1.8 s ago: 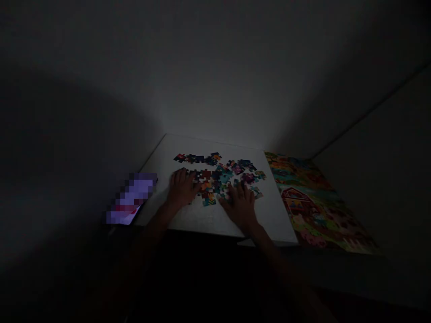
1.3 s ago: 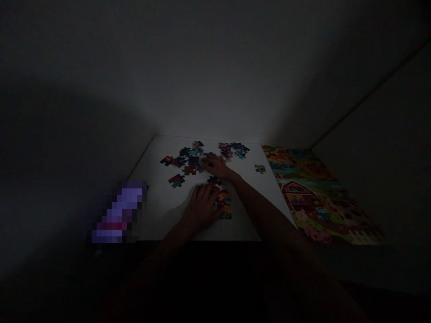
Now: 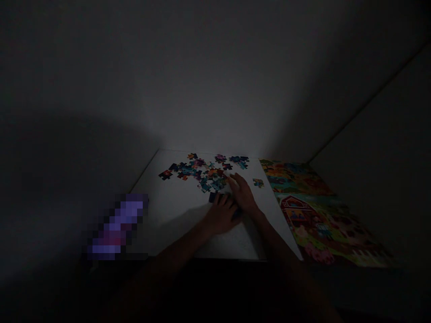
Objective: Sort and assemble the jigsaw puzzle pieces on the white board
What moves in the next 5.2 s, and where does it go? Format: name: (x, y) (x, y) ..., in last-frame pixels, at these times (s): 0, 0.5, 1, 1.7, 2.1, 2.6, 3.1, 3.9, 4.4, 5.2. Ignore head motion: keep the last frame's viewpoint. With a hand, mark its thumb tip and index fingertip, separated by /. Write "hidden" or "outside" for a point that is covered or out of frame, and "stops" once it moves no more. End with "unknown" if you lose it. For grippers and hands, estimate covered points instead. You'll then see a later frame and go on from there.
pile of loose jigsaw pieces: (210, 174) (215, 175) (214, 179) (227, 173) (215, 171) (210, 176) (214, 170) (203, 174) (202, 171) (207, 176)
left hand: (240, 219)/(240, 204) (194, 167)/(193, 164) (214, 210)/(209, 196) (216, 172)/(215, 166) (201, 189)/(192, 177) (213, 209)/(210, 195) (229, 191)/(233, 184) (216, 223)/(218, 208) (240, 200)/(245, 190) (213, 217)/(216, 203)
right hand: (230, 181)/(228, 176) (227, 191)/(239, 182) (214, 177)/(212, 177) (235, 198)/(245, 187) (224, 175)/(231, 168) (221, 170)/(223, 165) (226, 207)/(234, 192) (213, 177)/(214, 173) (237, 203)/(243, 190) (215, 174)/(216, 172)

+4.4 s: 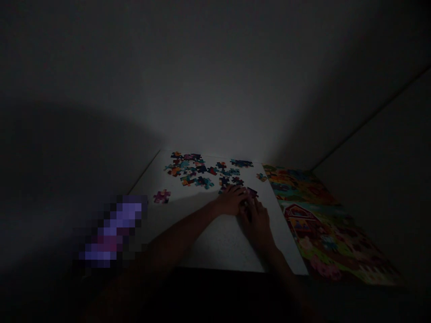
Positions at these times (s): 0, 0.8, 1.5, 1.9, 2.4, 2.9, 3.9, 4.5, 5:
pile of loose jigsaw pieces: (205, 174) (210, 179) (218, 178) (213, 174) (210, 178) (215, 181) (215, 186) stops
left hand: (243, 206)/(249, 195) (215, 223)/(218, 208) (211, 170)/(212, 164) (196, 182)/(196, 175) (221, 228)/(226, 209) (221, 180)/(224, 173) (200, 195)/(198, 185) stops
right hand: (240, 209)/(247, 196) (219, 177)/(218, 176) (237, 199)/(249, 189) (234, 174)/(239, 172) (229, 166)/(230, 165) (243, 167)/(244, 166) (232, 192)/(240, 182) stops

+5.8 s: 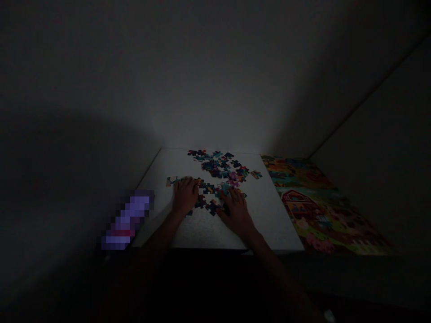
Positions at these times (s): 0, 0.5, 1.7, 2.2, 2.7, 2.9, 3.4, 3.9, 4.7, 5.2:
pile of loose jigsaw pieces: (215, 179) (215, 177) (215, 176) (215, 176) (215, 176) (216, 177) (212, 177) stops
left hand: (196, 186)/(199, 181) (187, 186)/(187, 178) (190, 194)/(187, 184) (191, 194)/(187, 184) (190, 194)/(187, 184) (197, 200)/(193, 186) (215, 210)/(212, 195) (237, 200)/(236, 187) (205, 201)/(205, 191) (225, 220)/(223, 204)
right hand: (218, 209)/(220, 193) (246, 197)/(245, 189) (239, 196)/(243, 186) (238, 196)/(243, 186) (238, 196)/(243, 186) (233, 197)/(240, 185) (216, 177)/(217, 170) (232, 191)/(234, 181) (222, 182)/(230, 173) (206, 176)/(205, 174)

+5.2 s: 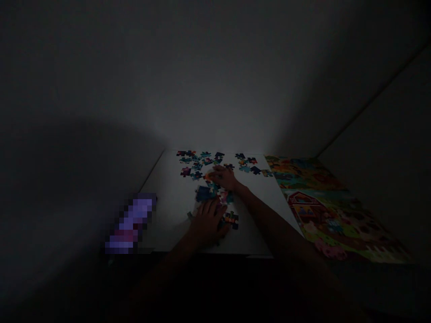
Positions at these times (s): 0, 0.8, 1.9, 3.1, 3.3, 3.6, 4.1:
pile of loose jigsaw pieces: (211, 177) (222, 172) (213, 171) (207, 172) stops
left hand: (228, 224)/(226, 206) (229, 171)/(231, 167) (245, 199)/(239, 184) (234, 218)/(235, 204) (250, 213)/(250, 200) (256, 190)/(259, 183) (197, 184)/(191, 176)
right hand: (209, 178)/(208, 176) (237, 201)/(253, 186) (242, 185)/(241, 179) (220, 171)/(218, 171) (238, 172)/(235, 170) (243, 206)/(255, 191) (230, 177)/(240, 165)

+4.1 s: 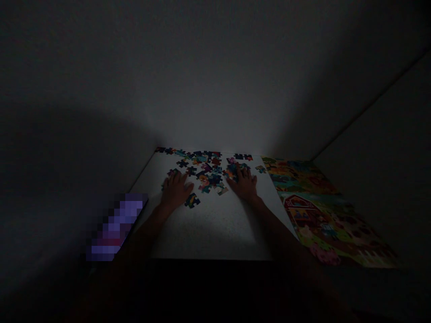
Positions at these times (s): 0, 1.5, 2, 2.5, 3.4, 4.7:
pile of loose jigsaw pieces: (205, 172) (213, 172) (213, 182) (220, 183) (209, 186) (216, 175)
left hand: (192, 185)/(186, 176) (182, 160)/(179, 155) (194, 192)/(190, 182) (220, 192)/(217, 180) (201, 215)/(196, 195) (216, 180)/(220, 174)
right hand: (227, 178)/(237, 167) (241, 182)/(248, 173) unknown

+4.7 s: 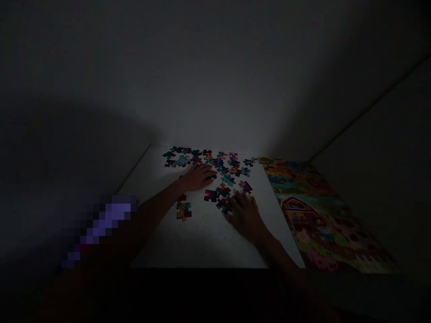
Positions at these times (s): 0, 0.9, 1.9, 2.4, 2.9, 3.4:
pile of loose jigsaw pieces: (212, 175) (205, 176) (201, 167) stops
left hand: (212, 180)/(216, 174) (209, 206)/(206, 189) (186, 167)/(188, 164) (204, 186)/(204, 176) (200, 181)/(197, 171) (193, 188)/(194, 181)
right hand: (228, 212)/(230, 195) (220, 206)/(220, 189) (200, 180)/(207, 171) (240, 175)/(240, 169) (226, 185)/(225, 176) (232, 183)/(239, 180)

